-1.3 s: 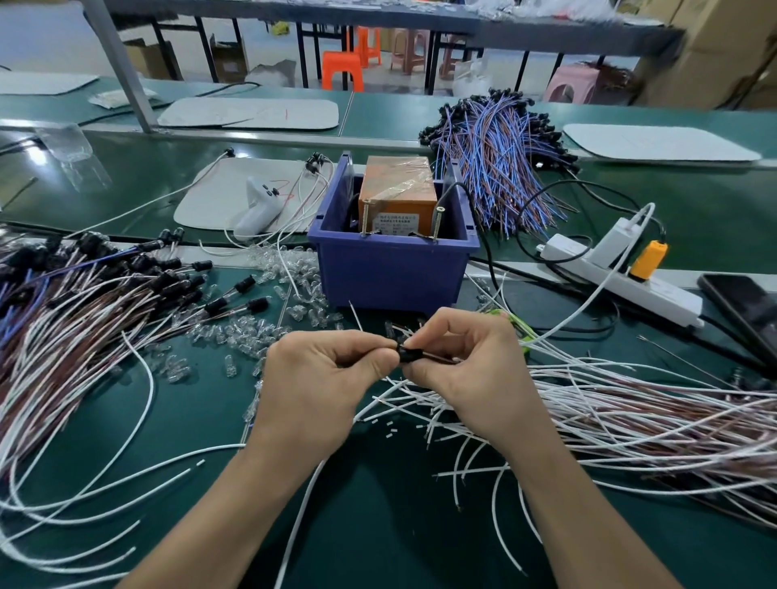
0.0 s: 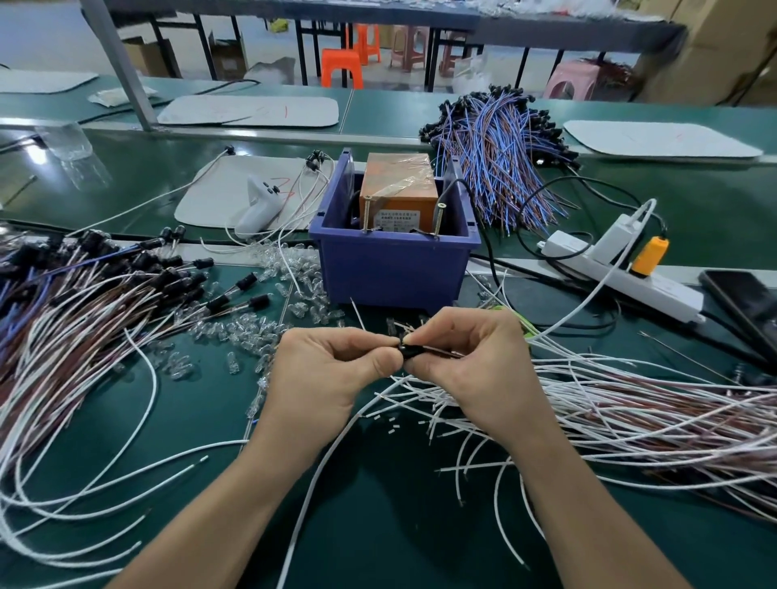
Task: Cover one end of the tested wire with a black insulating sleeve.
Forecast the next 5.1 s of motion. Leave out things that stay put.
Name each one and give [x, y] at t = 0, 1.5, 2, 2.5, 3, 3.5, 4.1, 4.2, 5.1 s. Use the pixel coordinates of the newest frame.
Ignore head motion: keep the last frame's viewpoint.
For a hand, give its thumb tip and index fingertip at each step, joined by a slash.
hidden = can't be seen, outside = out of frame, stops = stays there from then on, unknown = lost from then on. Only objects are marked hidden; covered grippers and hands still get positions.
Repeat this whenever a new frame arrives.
white and brown wire with black bulb socket: [425, 351] [449, 306] [403, 328] [386, 319] [378, 303] [371, 343] [416, 354] [417, 355] [425, 329]
left hand: [403, 362]/[402, 343] [355, 287]/[368, 264] [380, 319]/[390, 325] [332, 327]/[338, 312] [178, 278]/[214, 265] [218, 227]/[219, 218] [344, 256]/[343, 245] [356, 248]/[350, 245] [350, 227]/[345, 236]
right hand: [398, 364]/[404, 346] [596, 270]/[578, 265] [513, 384]/[500, 326] [432, 329]/[418, 306] [448, 325]/[429, 311] [458, 324]/[439, 309] [481, 244]/[482, 253] [475, 239]/[481, 248] [477, 230]/[478, 234]

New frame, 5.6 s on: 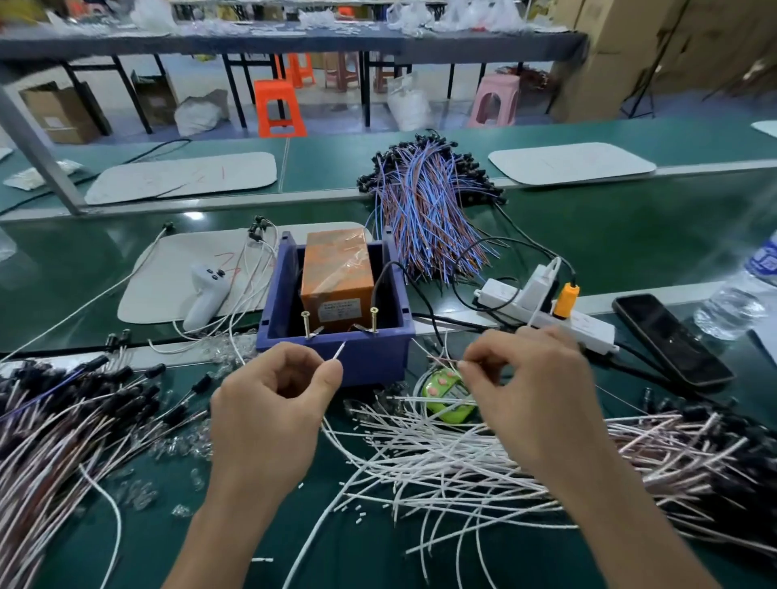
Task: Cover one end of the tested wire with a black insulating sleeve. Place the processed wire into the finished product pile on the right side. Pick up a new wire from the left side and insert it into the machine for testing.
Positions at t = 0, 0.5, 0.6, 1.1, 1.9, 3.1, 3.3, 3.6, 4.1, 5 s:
white and brown wire with black bulb socket: [407, 452] [575, 430] [562, 431] hidden hidden hidden hidden hidden hidden hidden
green digital timer: [447, 393] [447, 393] [447, 393] [447, 393] [447, 393] [442, 389] [441, 390] [452, 386] [497, 369] [503, 357]
left hand: [341, 364]/[328, 367] [483, 429]/[482, 423] [478, 427]/[474, 420] [544, 473]/[544, 417] [590, 468]/[580, 416] [301, 410]/[310, 415] [308, 422]/[314, 427] [304, 427]/[311, 432] [303, 417]/[310, 410] [121, 419]/[123, 391]
right hand: [456, 371]/[466, 373] [643, 426]/[639, 419] [622, 439]/[613, 430] [625, 524]/[605, 404] [623, 484]/[582, 414] [423, 400]/[450, 389] [426, 405]/[446, 380] [461, 388]/[456, 365] [484, 352]/[467, 362] [167, 446]/[115, 432]

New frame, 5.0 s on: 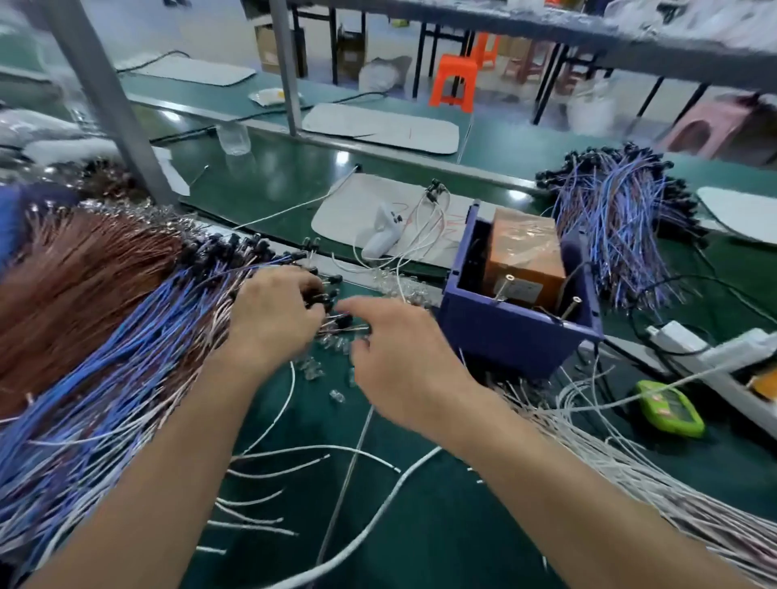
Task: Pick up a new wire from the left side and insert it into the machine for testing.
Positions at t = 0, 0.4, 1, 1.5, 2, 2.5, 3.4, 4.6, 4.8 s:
white and brown wire with black bulb socket: hidden hidden [294, 291] [286, 281] [306, 213] [398, 225] [581, 390] [533, 371] [536, 365]
left hand: [315, 305]/[320, 284] [300, 327]/[286, 282] [287, 305]/[284, 290] [273, 305]/[268, 289] [279, 286]/[279, 266] [411, 275]/[404, 189] [575, 389]/[580, 398] [499, 353]/[508, 380] [501, 339]/[503, 367]
right hand: [367, 339]/[334, 310] [311, 318]/[300, 276] [310, 282]/[297, 270] [334, 254]/[317, 256] [406, 142]/[385, 146] [522, 196]/[495, 188] [572, 400]/[564, 343] [558, 387]/[550, 395] [575, 372]/[565, 399]

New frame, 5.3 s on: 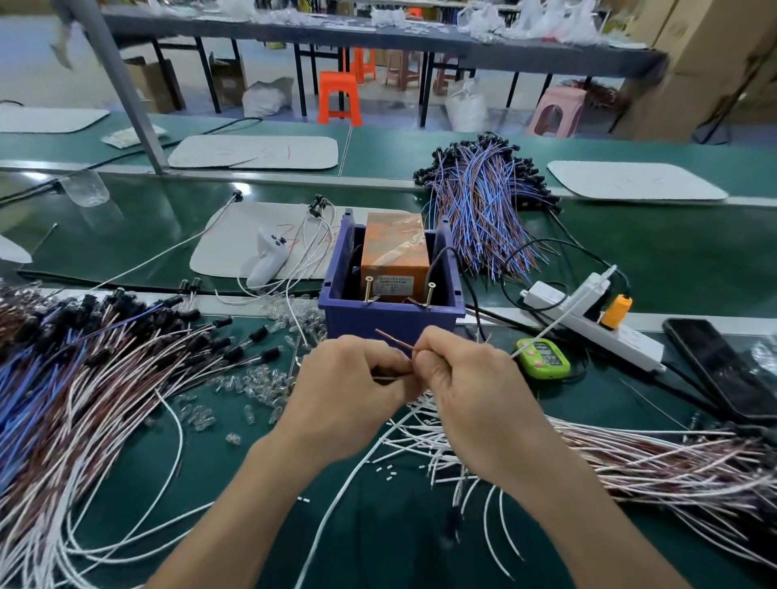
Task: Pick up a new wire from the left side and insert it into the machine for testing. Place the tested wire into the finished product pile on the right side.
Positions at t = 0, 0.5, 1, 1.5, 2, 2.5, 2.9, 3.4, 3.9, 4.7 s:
white and brown wire with black bulb socket: [410, 370] [448, 363] [424, 388] [424, 416] [430, 398] [431, 393] [430, 394] [435, 389] [453, 404] [572, 425]
left hand: [426, 383]/[430, 372] [322, 355]/[329, 349] [312, 308]/[325, 307] [343, 323]/[342, 318] [352, 311]/[352, 317] [350, 306]/[350, 314] [350, 303]/[350, 309] [352, 302]/[353, 310] [384, 333]/[380, 330] [487, 404]/[505, 413]
right hand: [421, 348]/[425, 370] [477, 346]/[463, 365] [448, 369]/[440, 388] [454, 334]/[456, 334] [448, 314]/[452, 325] [451, 309]/[455, 320] [450, 306]/[454, 316] [450, 301]/[452, 311] [505, 351]/[516, 355] [636, 447]/[644, 452]

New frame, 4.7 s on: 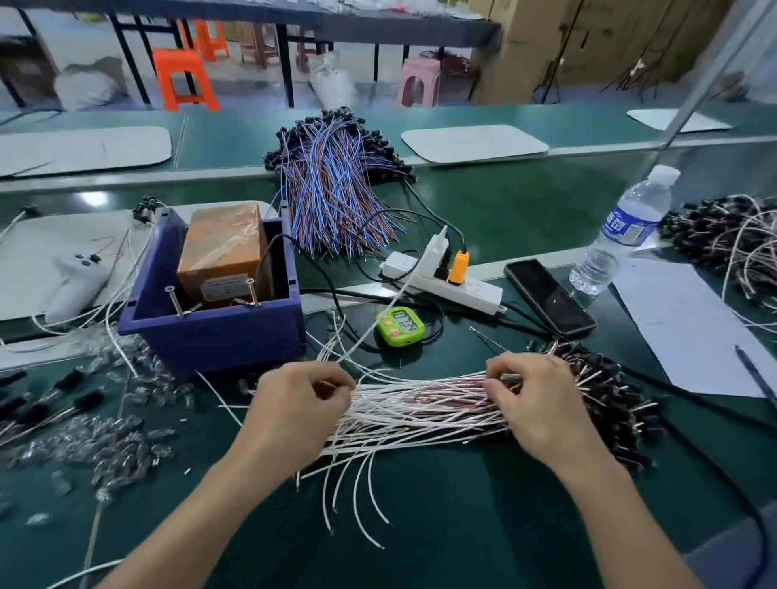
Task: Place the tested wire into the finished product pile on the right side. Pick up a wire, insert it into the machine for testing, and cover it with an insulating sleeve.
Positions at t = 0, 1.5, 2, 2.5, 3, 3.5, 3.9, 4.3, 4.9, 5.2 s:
left hand: [344, 387]/[359, 392] [330, 399]/[346, 391] [339, 408]/[334, 346] [299, 409]/[316, 394] outside outside outside outside outside outside
right hand: [483, 386]/[486, 390] [538, 378]/[527, 367] [499, 401]/[498, 374] [377, 410]/[365, 388] [53, 433]/[19, 448] outside outside outside [85, 305]/[51, 292] [160, 253]/[134, 245]

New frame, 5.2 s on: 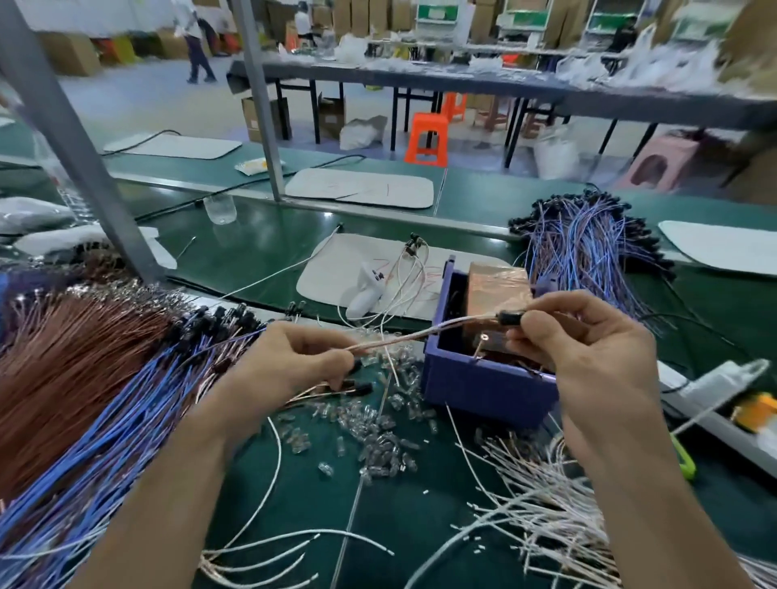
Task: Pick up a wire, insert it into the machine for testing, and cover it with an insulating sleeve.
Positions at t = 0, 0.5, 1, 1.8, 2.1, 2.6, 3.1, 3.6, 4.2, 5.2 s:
white and brown wire with black bulb socket: [395, 339] [467, 394] [522, 445] [516, 430] [527, 444] [540, 427] [528, 411] [524, 510] [532, 481] [531, 470]
left hand: [357, 364]/[365, 353] [438, 386]/[444, 384] [505, 450]/[513, 438] [486, 416]/[505, 444] [506, 441]/[516, 429] [475, 427]/[488, 425] [392, 392]/[415, 365] [437, 380]/[466, 386] [460, 362]/[464, 368] [453, 354]/[453, 368]
right hand: [518, 315]/[524, 310] [634, 455]/[624, 434] [545, 445]/[537, 467] [544, 428]/[541, 437] [545, 445]/[539, 457] [565, 432]/[566, 441] [573, 430]/[577, 446] [585, 409]/[577, 405] [557, 393]/[563, 384] [554, 371]/[557, 380]

